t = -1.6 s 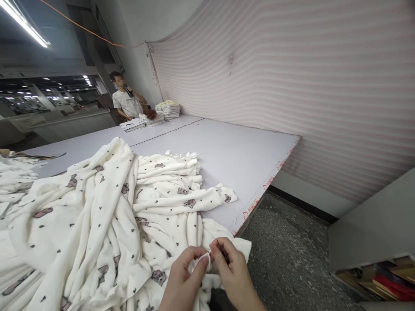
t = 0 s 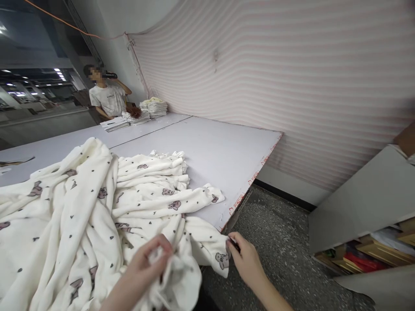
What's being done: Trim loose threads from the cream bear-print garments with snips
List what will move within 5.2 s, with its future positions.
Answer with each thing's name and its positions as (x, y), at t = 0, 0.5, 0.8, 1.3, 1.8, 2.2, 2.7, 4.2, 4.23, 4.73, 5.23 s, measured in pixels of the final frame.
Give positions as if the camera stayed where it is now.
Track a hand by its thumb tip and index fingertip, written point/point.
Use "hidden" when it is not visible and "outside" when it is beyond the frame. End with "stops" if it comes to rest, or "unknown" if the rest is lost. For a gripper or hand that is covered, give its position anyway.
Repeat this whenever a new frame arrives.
black thread snips: (234, 244) (229, 247) (230, 261) (223, 266) (213, 253) (206, 249) (209, 251) (222, 205) (223, 200) (231, 219) (214, 236)
cream bear-print garment: (191, 255) (201, 258) (197, 258) (196, 260) (194, 269) (191, 267) (191, 264) (204, 245) (204, 246) (211, 247) hidden
cream bear-print garment: (176, 203) (176, 203) (176, 203) (176, 203) (176, 203) (176, 203) (176, 203) (176, 205) (177, 205) (190, 213) (186, 228)
left hand: (173, 251)/(169, 256) (195, 267)/(199, 268) (191, 266)/(197, 270) (191, 266)/(194, 273) (196, 253)/(199, 251) (198, 248)/(202, 251) (194, 243)/(196, 241) (191, 233)/(195, 239) (191, 233)/(193, 241) (197, 221)/(199, 223) (196, 254)/(194, 235)
right hand: (228, 245)/(225, 244) (219, 242)/(220, 246) (221, 264)/(215, 258) (215, 267)/(210, 269) (205, 255)/(201, 251) (204, 250)/(197, 247) (201, 251)/(197, 242) (214, 206)/(215, 204) (216, 203)/(217, 201) (217, 218)/(216, 215) (208, 238)/(204, 235)

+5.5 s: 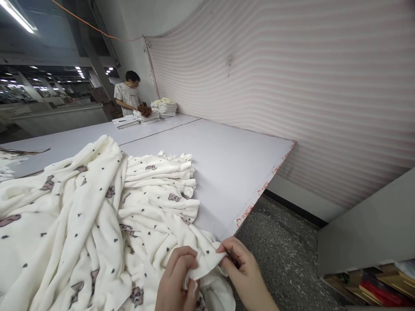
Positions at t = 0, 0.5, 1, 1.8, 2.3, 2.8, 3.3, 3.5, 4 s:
black thread snips: (232, 257) (226, 281) (226, 282) (219, 282) (228, 276) (205, 264) (209, 254) (210, 267) (204, 255)
cream bear-print garment: (198, 253) (193, 254) (192, 253) (190, 251) (189, 250) (182, 246) (184, 252) (183, 251) (190, 261)
left hand: (193, 271)/(198, 271) (192, 283)/(198, 291) (190, 284)/(197, 296) (189, 284)/(194, 295) (190, 282)/(195, 288) (190, 257)/(190, 258) (190, 254)/(193, 260) (191, 255)/(193, 260) (193, 255)/(197, 257)
right hand: (223, 255)/(218, 255) (218, 285)/(209, 273) (217, 283)/(207, 279) (219, 285)/(210, 271) (220, 278)/(213, 262) (197, 261)/(195, 258) (198, 252)/(199, 256) (201, 267)/(197, 259) (201, 259)/(200, 266)

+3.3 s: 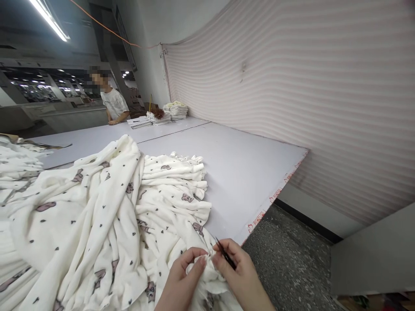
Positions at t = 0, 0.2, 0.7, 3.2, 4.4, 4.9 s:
black thread snips: (226, 256) (226, 269) (220, 256) (206, 211) (201, 229) (196, 235)
cream bear-print garment: (202, 251) (201, 250) (207, 260) hidden hidden hidden
right hand: (215, 253)/(215, 257) (217, 267)/(212, 260) (219, 260)/(216, 267) (198, 209)/(200, 216) (195, 230)/(192, 226) (189, 237)/(182, 231)

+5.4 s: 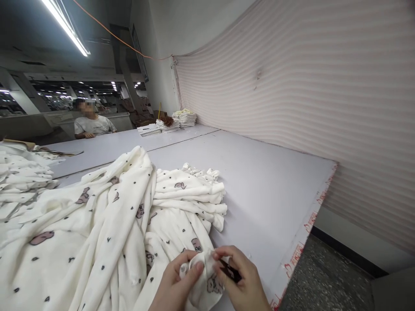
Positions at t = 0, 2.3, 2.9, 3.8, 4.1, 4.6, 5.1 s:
black thread snips: (229, 270) (236, 260) (222, 264) (223, 274) (225, 272) (239, 225) (243, 252)
cream bear-print garment: (193, 255) (195, 253) (190, 259) (189, 264) (192, 258) (195, 223) (195, 225)
left hand: (203, 258)/(206, 264) (186, 280)/(194, 273) (197, 261)/(198, 256) (209, 268)/(205, 271) (211, 265)/(207, 271) (214, 256)/(212, 245) (201, 253)/(206, 250)
right hand: (215, 261)/(214, 254) (222, 254)/(220, 259) (208, 263)/(206, 257) (213, 273)/(207, 266) (214, 268)/(210, 271) (231, 223)/(229, 228) (237, 257)/(230, 238)

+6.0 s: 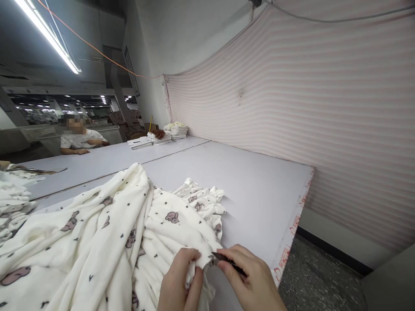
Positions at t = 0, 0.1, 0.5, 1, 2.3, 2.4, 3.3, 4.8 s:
black thread snips: (229, 263) (228, 266) (224, 275) (220, 274) (230, 271) (221, 266) (216, 257) (233, 247)
left hand: (197, 266)/(204, 258) (196, 265)/(206, 251) (192, 272)/(208, 256) (194, 273)/(208, 258) (199, 260)/(205, 256) (197, 258)/(203, 251) (202, 258)/(202, 257) unknown
right hand: (224, 263)/(214, 255) (222, 267)/(214, 252) (224, 277)/(215, 263) (225, 279)/(219, 262) (217, 268)/(213, 258) (212, 267)/(207, 251) (210, 256)/(202, 255) (227, 245)/(220, 244)

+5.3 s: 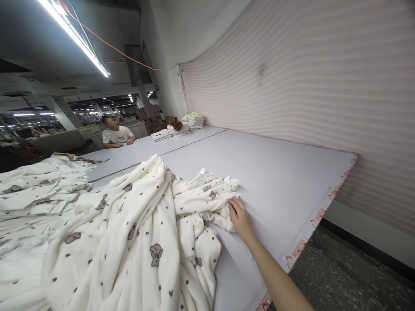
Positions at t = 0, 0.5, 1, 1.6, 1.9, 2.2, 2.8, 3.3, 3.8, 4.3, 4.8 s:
black thread snips: (229, 227) (222, 224) (247, 258) (241, 272) (241, 290) (233, 290) (237, 289) (245, 273) (236, 292) (235, 293) (242, 288)
cream bear-print garment: (204, 206) (199, 216) (203, 232) (206, 240) (204, 240) (202, 241) stops
right hand: (229, 207)/(225, 201) (222, 224)/(217, 219) (243, 257)/(239, 257) (235, 272)/(230, 269) (233, 290)/(229, 282) (228, 290)/(222, 287) (229, 284)/(222, 285) (230, 274)/(232, 281) (228, 292)/(219, 281) (227, 294)/(219, 282) (230, 288)/(222, 280)

